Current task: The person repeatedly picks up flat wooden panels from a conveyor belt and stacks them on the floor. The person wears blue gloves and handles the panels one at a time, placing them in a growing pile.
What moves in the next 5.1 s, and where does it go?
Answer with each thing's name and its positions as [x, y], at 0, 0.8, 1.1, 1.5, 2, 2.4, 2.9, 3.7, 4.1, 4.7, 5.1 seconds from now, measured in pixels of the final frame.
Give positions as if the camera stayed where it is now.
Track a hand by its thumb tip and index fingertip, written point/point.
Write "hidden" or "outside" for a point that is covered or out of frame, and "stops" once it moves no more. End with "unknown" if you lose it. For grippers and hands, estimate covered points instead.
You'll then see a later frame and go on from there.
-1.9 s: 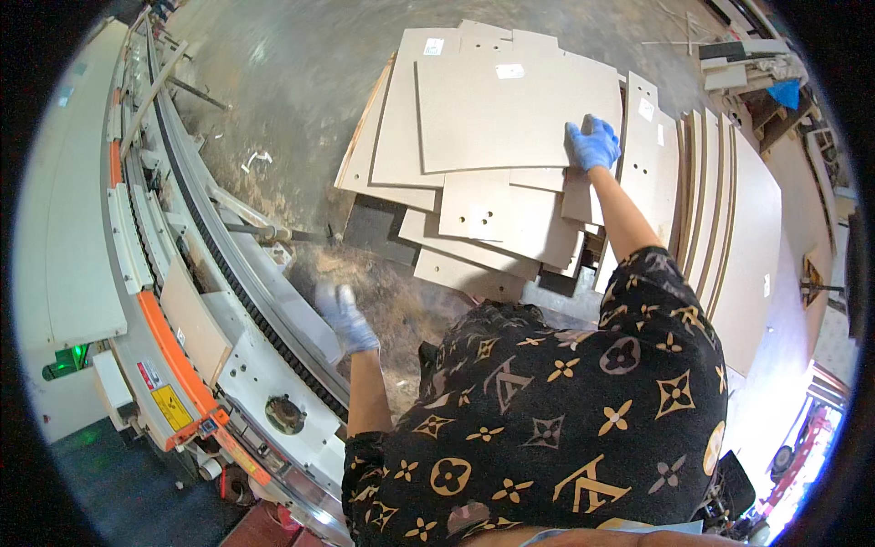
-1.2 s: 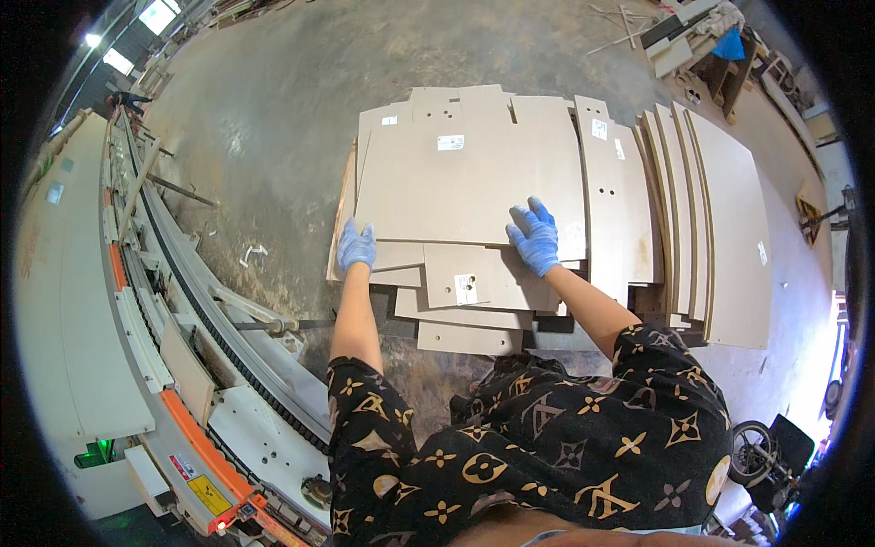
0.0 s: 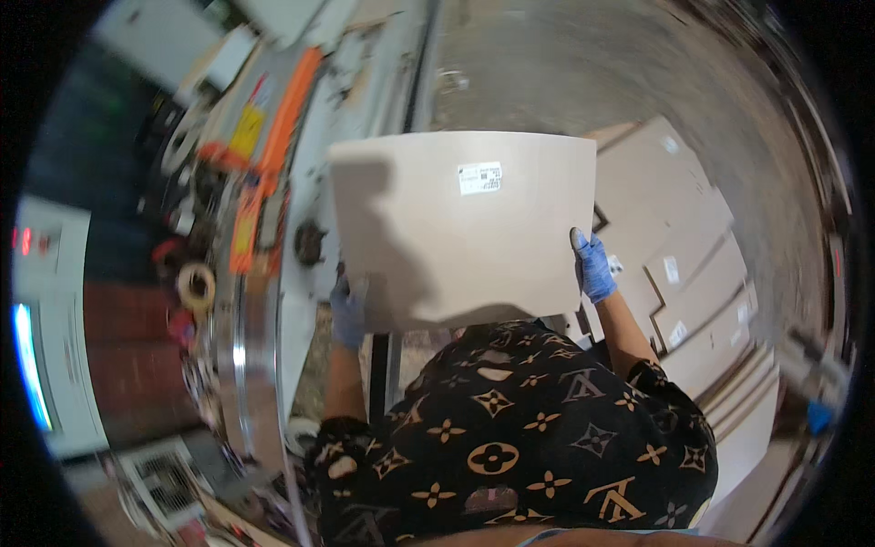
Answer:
wide beige panel with label: [462, 226] [233, 309] [255, 260] [336, 211] [490, 224] stops
narrow beige strip with paired holes: [711, 342] [711, 342] [711, 342] [711, 342] [694, 338] [669, 306] [463, 289] [247, 333] [231, 322] [216, 338] [224, 284]
left hand: [359, 281]/[362, 271] [307, 308]/[323, 291] [307, 284]/[322, 272] [307, 223]/[315, 222] [367, 242]/[363, 236] [530, 293]/[534, 277] [418, 290]/[413, 269] [254, 330]/[264, 319] [257, 393]/[231, 392] [230, 379]/[212, 383] [221, 333]/[205, 337]
right hand: [574, 232]/[563, 225] [378, 274]/[383, 264] [439, 261]/[436, 252] [626, 311]/[641, 305] [649, 375]/[645, 376] [605, 360]/[620, 340] [629, 281]/[637, 262] [504, 321]/[502, 307] [472, 324]/[470, 312] [450, 338]/[457, 321] [584, 325]/[592, 315]

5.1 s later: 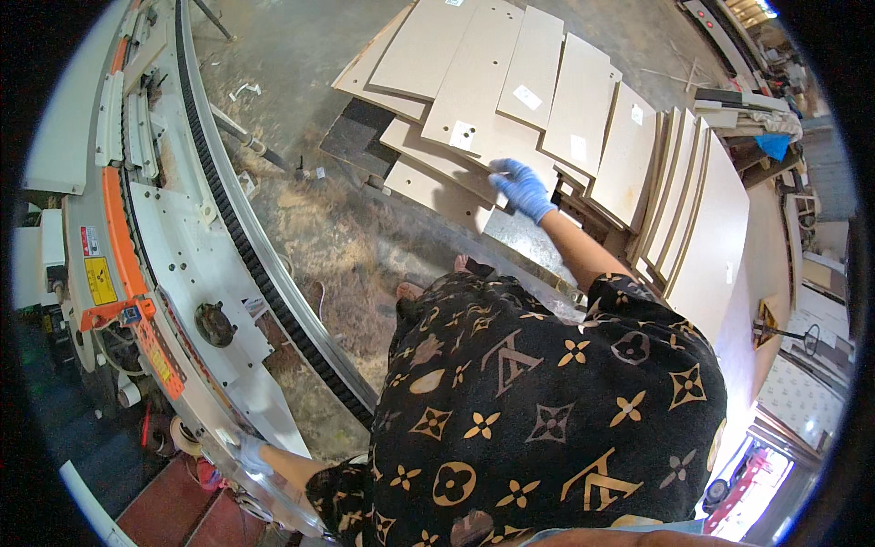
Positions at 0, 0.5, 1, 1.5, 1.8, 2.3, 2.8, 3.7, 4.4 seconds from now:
narrow beige strip with paired holes: [200, 392] [180, 355] hidden hidden hidden hidden hidden hidden hidden
long beige plank with drilled holes: [472, 75] [472, 75] [468, 85] [373, 248] [306, 302] [234, 348] [202, 323] [188, 9] [188, 9]
medium beige rectangular panel: [422, 48] [422, 48] [422, 48] [422, 48] [422, 48] [422, 48] [422, 48] [446, 45] [331, 109]
left hand: [235, 437]/[228, 453] [399, 195]/[383, 184] [422, 158]/[408, 153] [298, 391]/[289, 357] [270, 359]/[272, 338] [205, 370]/[207, 360] [183, 353]/[186, 345] [230, 333]/[233, 322] [255, 324]/[258, 303]
right hand: [491, 178]/[491, 166] [488, 163]/[487, 155] [520, 181]/[511, 176] [422, 171]/[407, 179] [361, 251]/[350, 259] [326, 278]/[324, 273] [273, 271]/[283, 270] [441, 106]/[437, 127] [463, 173]/[444, 170]

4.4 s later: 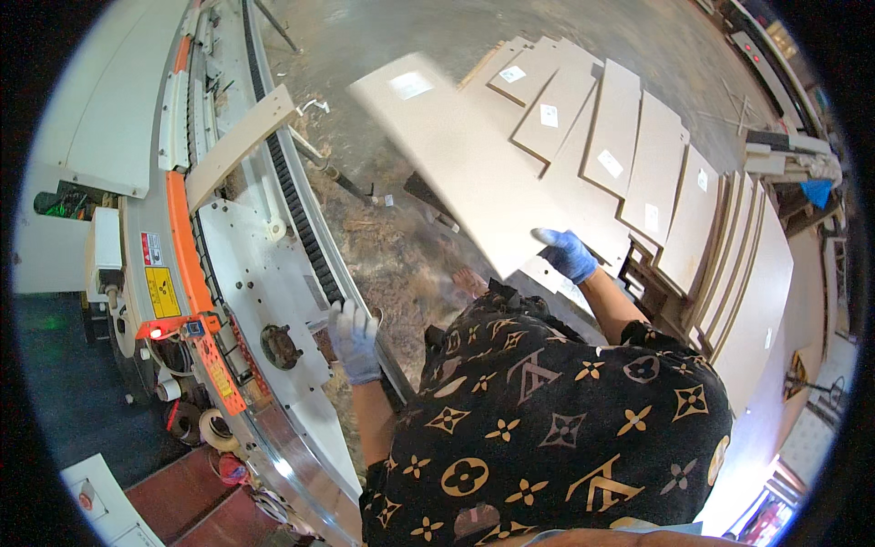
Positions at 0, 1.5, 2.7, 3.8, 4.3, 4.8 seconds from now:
medium beige rectangular panel: [451, 164] [288, 239] [579, 167] stops
large beige panel with corner holes: [763, 294] [763, 294] [754, 327] [697, 284] [640, 234] [624, 230]
left hand: [333, 320]/[337, 301] [252, 268]/[260, 258] [688, 292]/[679, 285] [559, 216]/[564, 215] [507, 271]/[518, 256] [553, 300]/[549, 283]
right hand: [541, 233]/[524, 225] [515, 225]/[513, 218] [719, 392]/[709, 389] [712, 322]/[708, 310] [583, 300]/[570, 302] [620, 269]/[610, 259]

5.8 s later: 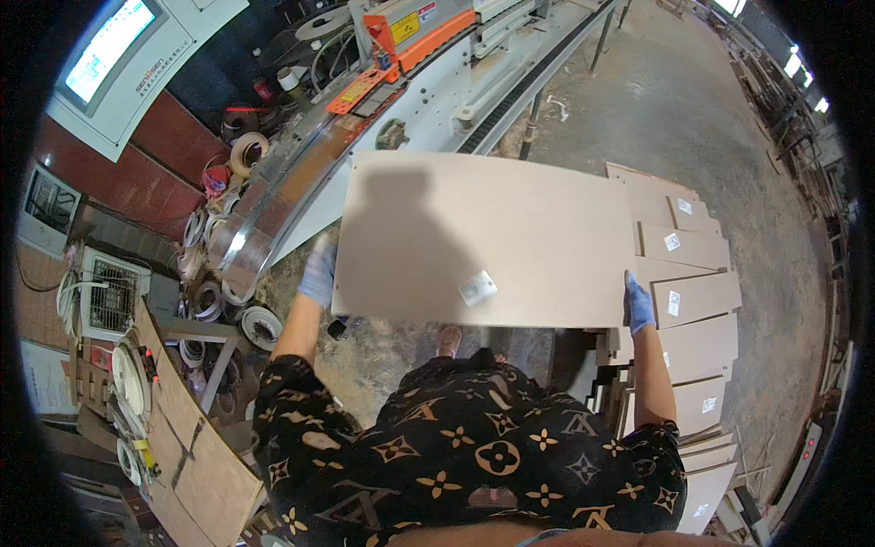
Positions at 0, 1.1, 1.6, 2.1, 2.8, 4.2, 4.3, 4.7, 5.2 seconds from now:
large beige panel with corner holes: [485, 239] [443, 112] [501, 119] [700, 268] stops
large beige panel with yellowish stain: [707, 495] [707, 495] [707, 495] [707, 495] [707, 495] [707, 495] [707, 495] outside [628, 518]
cart stacked with beige panels: [670, 335] [670, 335] [670, 335] [670, 335] [625, 381] [631, 460] [631, 467] [651, 524] [651, 524]
left hand: [331, 239]/[353, 240] [370, 172]/[383, 174] [402, 120]/[413, 128] [548, 297]/[531, 280] [539, 288]/[540, 293] [528, 530]/[529, 501] [536, 544]/[534, 512] [539, 539]/[537, 510] [542, 524]/[540, 508]
right hand: [627, 273]/[620, 285] [508, 259]/[517, 260] [540, 208]/[535, 210] [507, 537]/[501, 533] [518, 538]/[512, 529] [500, 499]/[499, 493] [498, 501]/[496, 494] outside [665, 532]/[668, 528]

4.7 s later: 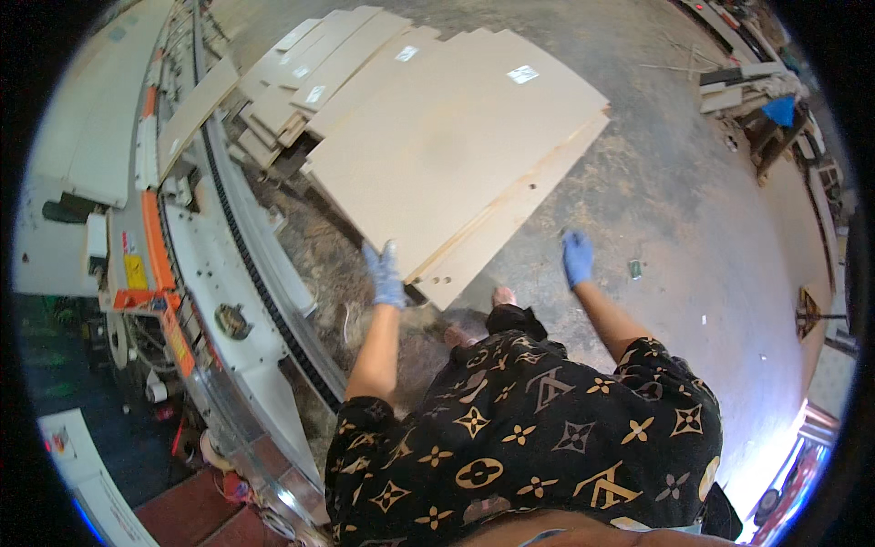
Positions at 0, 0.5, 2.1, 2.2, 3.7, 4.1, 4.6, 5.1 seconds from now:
large beige panel with yellowish stain: [451, 144] [441, 137] [456, 113] stops
left hand: [392, 242]/[366, 237] [382, 236]/[373, 235] [394, 509]/[382, 508] [398, 513]/[386, 514] [400, 516]/[400, 519] [403, 517]/[403, 519] [407, 517]/[407, 519] [386, 510]/[380, 509]
right hand: [566, 234]/[566, 239] [575, 100]/[584, 100] [89, 418]/[76, 418] [82, 435]/[70, 434] unknown

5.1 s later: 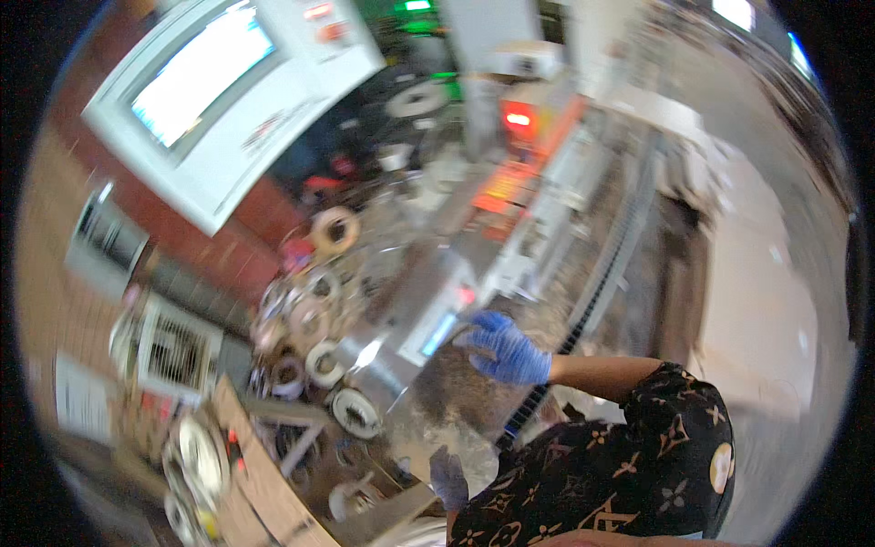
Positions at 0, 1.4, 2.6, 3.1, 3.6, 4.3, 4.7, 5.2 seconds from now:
large beige panel with yellowish stain: [759, 321] [762, 314] [604, 310] [550, 279] [561, 246] [607, 204] [641, 177] [641, 177]
left hand: [454, 457]/[445, 450] [684, 333]/[674, 313] [457, 315]/[460, 309] [470, 301]/[468, 299] [480, 266]/[478, 267] [552, 235]/[545, 226] [667, 337]/[670, 309] [666, 302]/[660, 290]
right hand: [478, 354]/[465, 340] [805, 377]/[812, 382] [713, 369]/[711, 371] [646, 334]/[643, 332] [649, 306]/[645, 306] [720, 316]/[724, 309] [796, 370]/[805, 379] [793, 393]/[796, 405]

